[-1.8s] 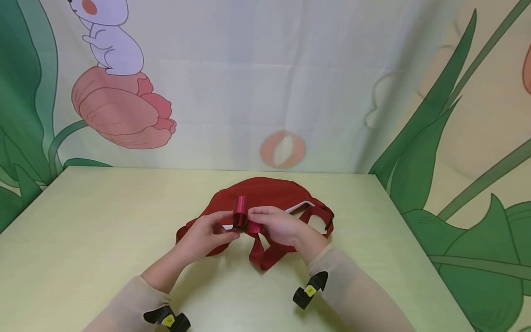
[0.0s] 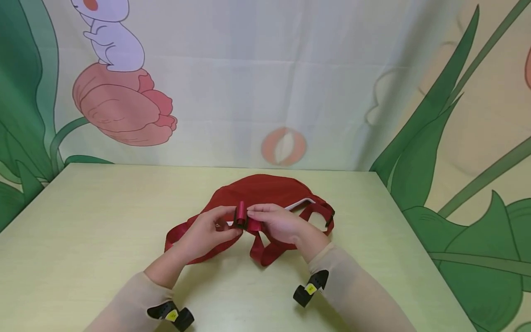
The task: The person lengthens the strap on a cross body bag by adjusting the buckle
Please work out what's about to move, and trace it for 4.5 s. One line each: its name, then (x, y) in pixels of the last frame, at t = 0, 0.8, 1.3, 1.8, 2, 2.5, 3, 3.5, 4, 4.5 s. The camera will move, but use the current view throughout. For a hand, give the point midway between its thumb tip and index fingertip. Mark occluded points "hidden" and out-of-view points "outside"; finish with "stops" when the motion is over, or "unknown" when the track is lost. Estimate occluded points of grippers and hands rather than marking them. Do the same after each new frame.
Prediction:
left hand: (243, 217) (245, 216) (243, 218) (239, 215) (243, 217) (239, 217) (219, 203) (232, 209) (242, 216) (244, 218)
right hand: (246, 211) (247, 212) (248, 212) (248, 211) (246, 214) (255, 215) (309, 197) (335, 167) (326, 162) (310, 177)

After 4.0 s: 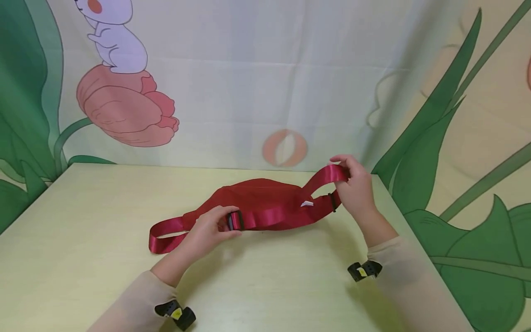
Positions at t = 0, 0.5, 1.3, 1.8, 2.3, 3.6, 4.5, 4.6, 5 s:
right hand: (327, 164) (310, 179) (257, 218) stops

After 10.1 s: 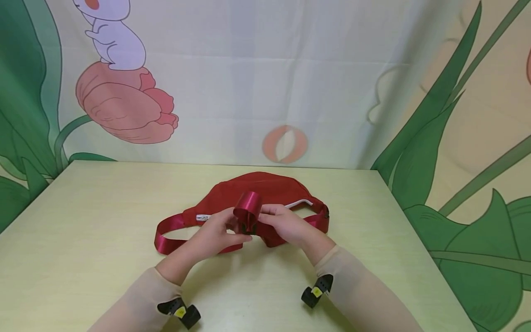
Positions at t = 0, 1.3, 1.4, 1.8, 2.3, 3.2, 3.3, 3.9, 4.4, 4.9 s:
left hand: (253, 225) (252, 221) (251, 221) (243, 219) (250, 218) (252, 218) (248, 217) (249, 213) (241, 218) (246, 219)

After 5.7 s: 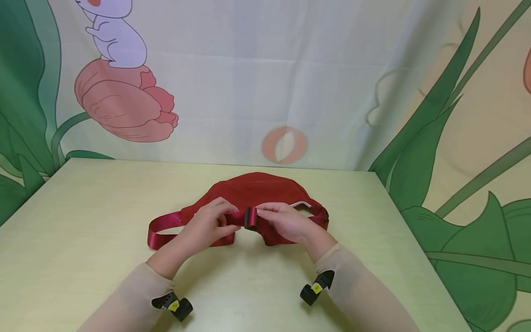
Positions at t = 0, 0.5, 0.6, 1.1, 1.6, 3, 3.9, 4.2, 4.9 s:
red cross body bag with adjustable strap: (255, 198) (255, 199) (255, 199) (255, 199) (256, 198) (242, 198) stops
left hand: (242, 218) (245, 219) (241, 218) (247, 217) (239, 205) (275, 204) (260, 215) stops
right hand: (255, 209) (252, 210) (254, 209) (254, 209) (279, 211) (315, 146) (275, 212) (267, 216) (262, 215)

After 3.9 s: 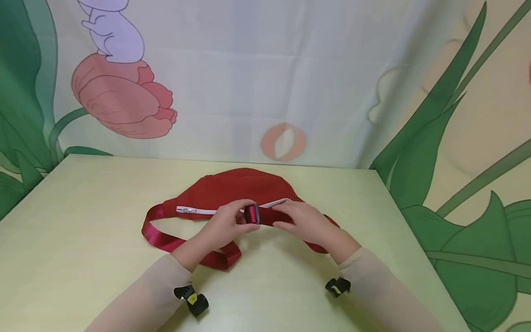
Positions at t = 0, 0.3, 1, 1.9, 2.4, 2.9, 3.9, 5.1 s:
right hand: (274, 211) (267, 215) (262, 214) (259, 212) (259, 210) (261, 210) (261, 212) (261, 214)

